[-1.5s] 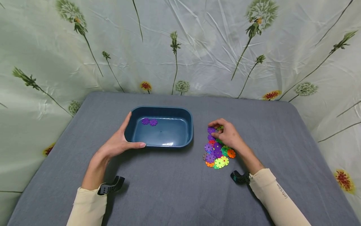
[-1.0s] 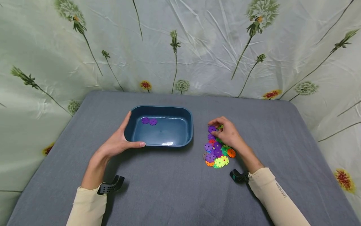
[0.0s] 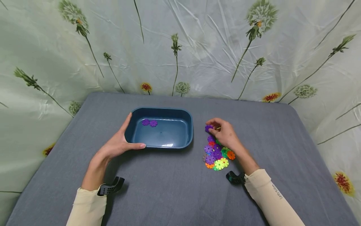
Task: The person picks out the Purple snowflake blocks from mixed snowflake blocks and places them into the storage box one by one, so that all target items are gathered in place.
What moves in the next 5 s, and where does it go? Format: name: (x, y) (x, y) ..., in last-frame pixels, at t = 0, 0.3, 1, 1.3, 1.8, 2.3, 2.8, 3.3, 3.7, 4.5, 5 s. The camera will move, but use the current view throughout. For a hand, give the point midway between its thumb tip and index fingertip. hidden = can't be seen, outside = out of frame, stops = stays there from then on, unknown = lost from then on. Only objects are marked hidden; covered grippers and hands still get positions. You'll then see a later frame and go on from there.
purple snowflake block: (209, 129) (205, 127) (199, 121) (196, 120) (189, 120) (184, 118) (183, 117) (179, 117) (173, 119) (167, 119) (166, 119)
right hand: (207, 127) (204, 126) (198, 121) (195, 119) (189, 119) (184, 116) (182, 117) (179, 117) (173, 118) (166, 118) (165, 119)

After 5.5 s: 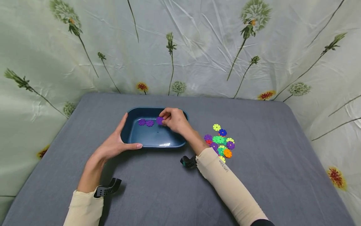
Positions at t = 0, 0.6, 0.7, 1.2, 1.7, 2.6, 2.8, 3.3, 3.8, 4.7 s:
right hand: (159, 121) (158, 122) (158, 122) (158, 121) (161, 118) (172, 117) (174, 118) (180, 119) (188, 120) (202, 129)

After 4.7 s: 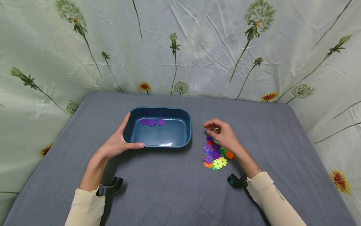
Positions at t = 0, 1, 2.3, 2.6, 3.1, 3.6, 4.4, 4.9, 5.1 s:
purple snowflake block: (210, 138) (210, 138) (211, 136) (208, 133) (204, 130) (197, 126) (191, 120) (187, 119) (185, 118)
right hand: (204, 130) (208, 139) (208, 136) (206, 131) (202, 129) (197, 125) (192, 120) (188, 118) (186, 117)

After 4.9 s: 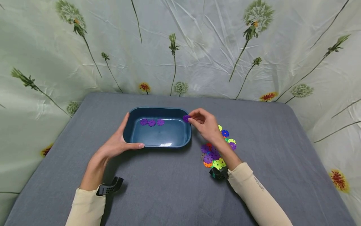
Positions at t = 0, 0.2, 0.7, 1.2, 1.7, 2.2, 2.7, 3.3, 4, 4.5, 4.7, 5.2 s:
purple snowflake block: (187, 119) (185, 118) (182, 118) (178, 119) (175, 118) (172, 121) (170, 122) stops
right hand: (187, 118) (185, 117) (182, 117) (178, 118) (174, 118) (171, 121) (168, 121) (167, 121) (169, 120) (175, 118) (177, 118) (182, 120)

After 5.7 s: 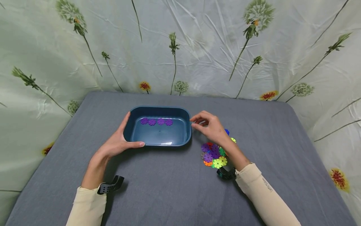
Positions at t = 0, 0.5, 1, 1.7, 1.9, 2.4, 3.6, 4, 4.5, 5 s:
purple snowflake block: (205, 148) (205, 148) (205, 148) (205, 148) (205, 148) (205, 148) (201, 136) (197, 130) (192, 124) (183, 124)
right hand: (190, 123) (194, 129) (199, 138) (201, 145) (201, 146) (201, 147) (198, 136) (195, 130) (190, 123) (181, 122)

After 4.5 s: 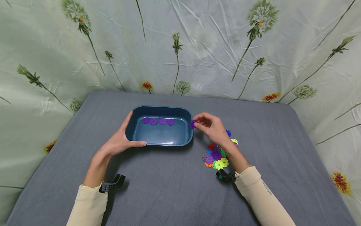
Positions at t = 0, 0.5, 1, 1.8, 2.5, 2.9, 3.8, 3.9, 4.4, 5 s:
purple snowflake block: (194, 124) (186, 124) (178, 122) (167, 122) (158, 122) (153, 125) (147, 125) (146, 126) (146, 127) (144, 129)
right hand: (192, 123) (184, 122) (176, 121) (166, 121) (157, 121) (152, 123) (146, 124) (145, 124) stops

